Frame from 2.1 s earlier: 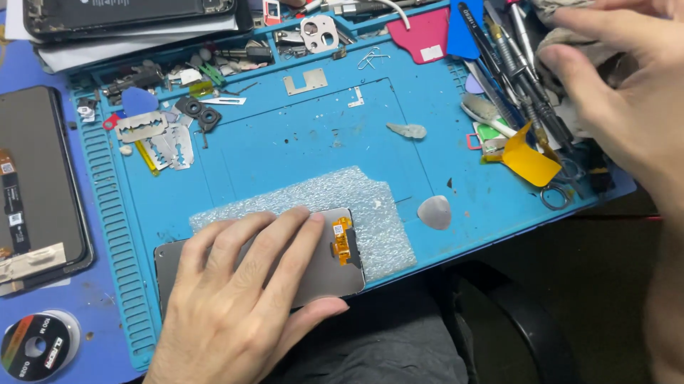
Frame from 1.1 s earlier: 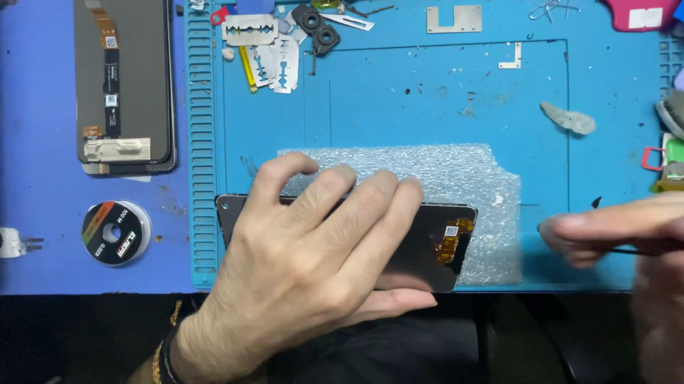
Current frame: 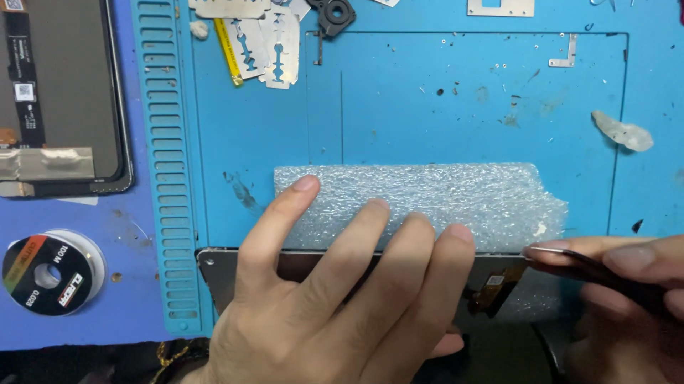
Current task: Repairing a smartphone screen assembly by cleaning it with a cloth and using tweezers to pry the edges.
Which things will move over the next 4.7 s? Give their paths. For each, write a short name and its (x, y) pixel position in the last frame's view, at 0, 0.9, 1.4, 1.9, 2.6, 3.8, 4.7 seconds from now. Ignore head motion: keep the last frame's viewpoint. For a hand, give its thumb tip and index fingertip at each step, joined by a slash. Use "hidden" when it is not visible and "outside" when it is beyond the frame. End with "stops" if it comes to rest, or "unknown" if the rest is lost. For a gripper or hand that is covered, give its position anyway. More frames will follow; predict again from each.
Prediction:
black curved tweezers: (636, 289) (632, 279) (610, 285) (626, 282) (628, 280) (615, 281) (634, 264)
left hand: (472, 295)/(459, 235) (446, 311)/(446, 237) (455, 311)/(446, 232) (455, 315)/(443, 234) (469, 302)/(446, 238) (473, 311)/(445, 238) (479, 346)/(446, 239)
right hand: (676, 287)/(610, 271) (589, 295)/(641, 274) (617, 307)/(632, 298) (599, 303)/(642, 284) (619, 284)/(603, 251) (620, 287)/(576, 247) (578, 260)/(633, 247)

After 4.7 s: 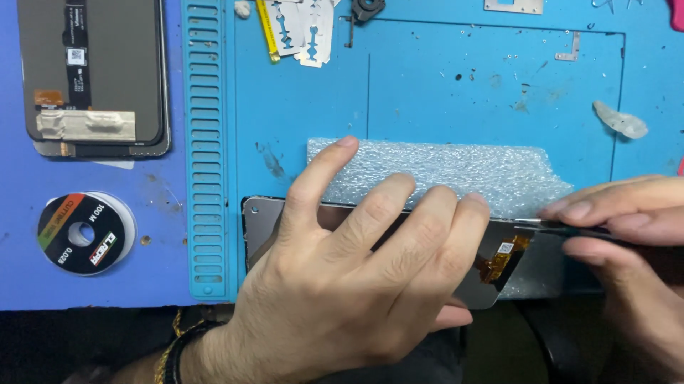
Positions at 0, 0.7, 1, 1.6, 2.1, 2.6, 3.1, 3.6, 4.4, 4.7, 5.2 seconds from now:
black curved tweezers: (631, 240) (625, 236) (623, 235) (627, 248) (640, 234) (673, 213) outside outside (681, 239) (673, 218) (635, 253)
left hand: (501, 292)/(471, 196) (498, 289)/(466, 197) (495, 283)/(465, 197) (487, 289)/(464, 198) (493, 292)/(463, 198) (501, 295)/(464, 196) (511, 334)/(473, 196) (520, 344)/(477, 199) (509, 336)/(468, 199) (511, 328)/(466, 204) (473, 291)/(461, 205)
right hand: (579, 239)/(630, 225) (578, 224)/(579, 216) (580, 226)/(600, 214) (588, 247)/(618, 246) (627, 227)/(649, 227) outside/(660, 195) outside (590, 229)/(619, 210) outside/(652, 222) (675, 226)/(646, 200) (618, 261)/(630, 235)

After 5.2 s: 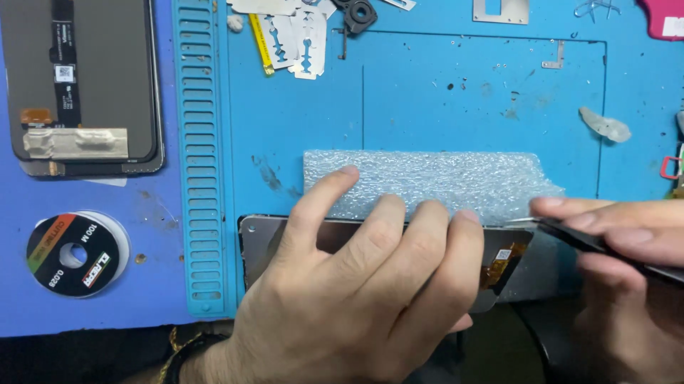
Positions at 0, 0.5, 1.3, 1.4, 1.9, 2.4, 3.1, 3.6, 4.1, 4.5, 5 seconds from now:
black curved tweezers: (631, 256) (621, 262) (636, 243) (622, 249) (620, 253) (608, 262) (608, 256) (609, 258) (601, 260) (609, 258) (608, 255)
left hand: (481, 306)/(464, 217) (469, 248)/(471, 220) (467, 273)/(463, 219) (468, 269)/(462, 218) (464, 256)/(461, 224) (463, 278)/(461, 220) (463, 253)/(458, 229) (445, 245)/(439, 265) (451, 249)/(444, 260) stops
right hand: (615, 264)/(624, 238) (621, 278)/(630, 258) (639, 242)/(614, 238) (622, 266)/(629, 251) (627, 264)/(630, 252) (593, 277)/(614, 257) (573, 248)/(538, 239) (599, 270)/(624, 255) (554, 245)/(529, 267) (592, 269)/(616, 256) (566, 249)/(531, 241)

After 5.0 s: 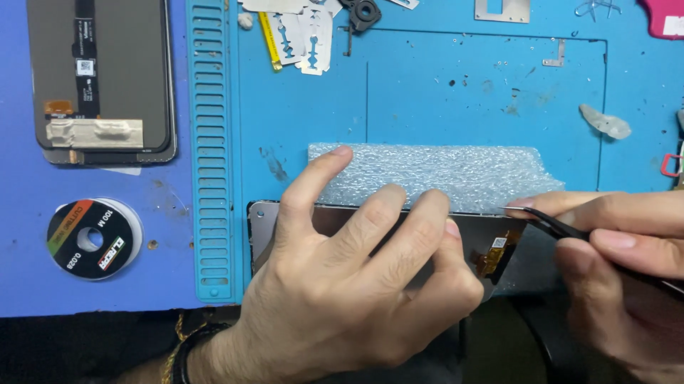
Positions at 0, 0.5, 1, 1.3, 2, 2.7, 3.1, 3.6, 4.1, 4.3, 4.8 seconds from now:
black curved tweezers: (607, 247) (600, 249) (594, 249) (618, 236) (609, 245) (596, 245) (604, 245) (618, 234) (611, 201) (605, 197) (603, 200)
right hand: (565, 241)/(532, 235) (550, 246)/(506, 226) (548, 240)/(504, 232) (616, 244)/(630, 237) (596, 259)/(615, 245) (559, 271)/(595, 242) (578, 243)/(583, 249) (615, 237)/(630, 221) (596, 198)/(629, 171) (601, 198)/(628, 173) (596, 196)/(619, 172)

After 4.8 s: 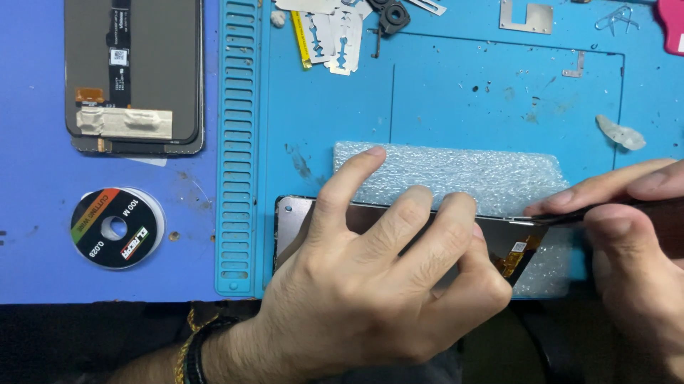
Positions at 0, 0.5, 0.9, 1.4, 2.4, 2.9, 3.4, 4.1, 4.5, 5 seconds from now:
smartphone screen panel with short orange flex connector: (406, 252) (407, 252) (411, 251) (407, 246) (427, 253) (426, 257) (432, 264) (404, 248) (432, 270) (416, 264)
black curved tweezers: (620, 210) (632, 226) (639, 228) (679, 231) outside outside outside (658, 233) (669, 215) (612, 263)
left hand: (470, 239)/(466, 252) (472, 241)/(467, 254) (481, 240)/(475, 256) (473, 231)/(467, 254) (549, 321)/(489, 234) (550, 329)/(486, 238) (557, 353)/(502, 230) (485, 321)/(409, 191) (484, 325)/(444, 224) (427, 250)/(437, 227)
right hand: (613, 206)/(636, 183) (630, 210)/(574, 223) (668, 209)/(609, 219) unknown

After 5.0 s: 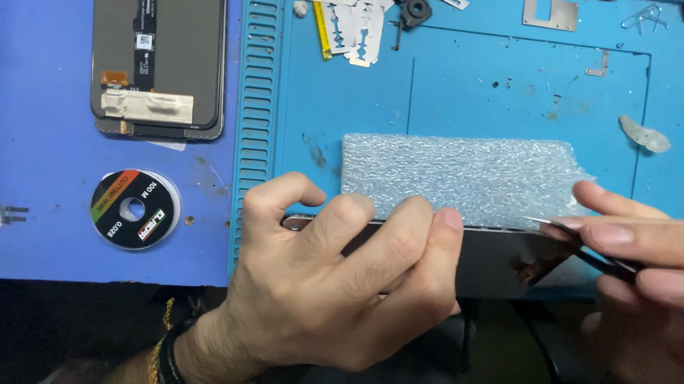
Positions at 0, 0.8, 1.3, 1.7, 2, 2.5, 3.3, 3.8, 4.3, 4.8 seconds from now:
smartphone screen panel with short orange flex connector: (425, 258) (420, 263) (421, 264) (422, 266) (430, 270) (427, 270) (428, 269) (427, 271) (439, 267) (438, 261)
black curved tweezers: (625, 269) (632, 263) (618, 264) (622, 262) (624, 264) (609, 257) (609, 257) (598, 256) outside outside
left hand: (436, 244)/(447, 222) (431, 227)/(440, 241) (454, 270)/(430, 246) (467, 291)/(432, 243) (464, 277)/(438, 247) (457, 286)/(426, 260) (448, 243)/(431, 272) (479, 303)/(431, 259) (491, 321)/(444, 246) (505, 308)/(446, 232)
right hand: (629, 277)/(645, 281) (628, 271)/(640, 266) (621, 285)/(640, 278) (651, 285)/(629, 262) (631, 271)/(586, 241) (611, 268)/(557, 230) (614, 264)/(564, 232) (611, 259)/(578, 215) outside (644, 251)/(673, 224)

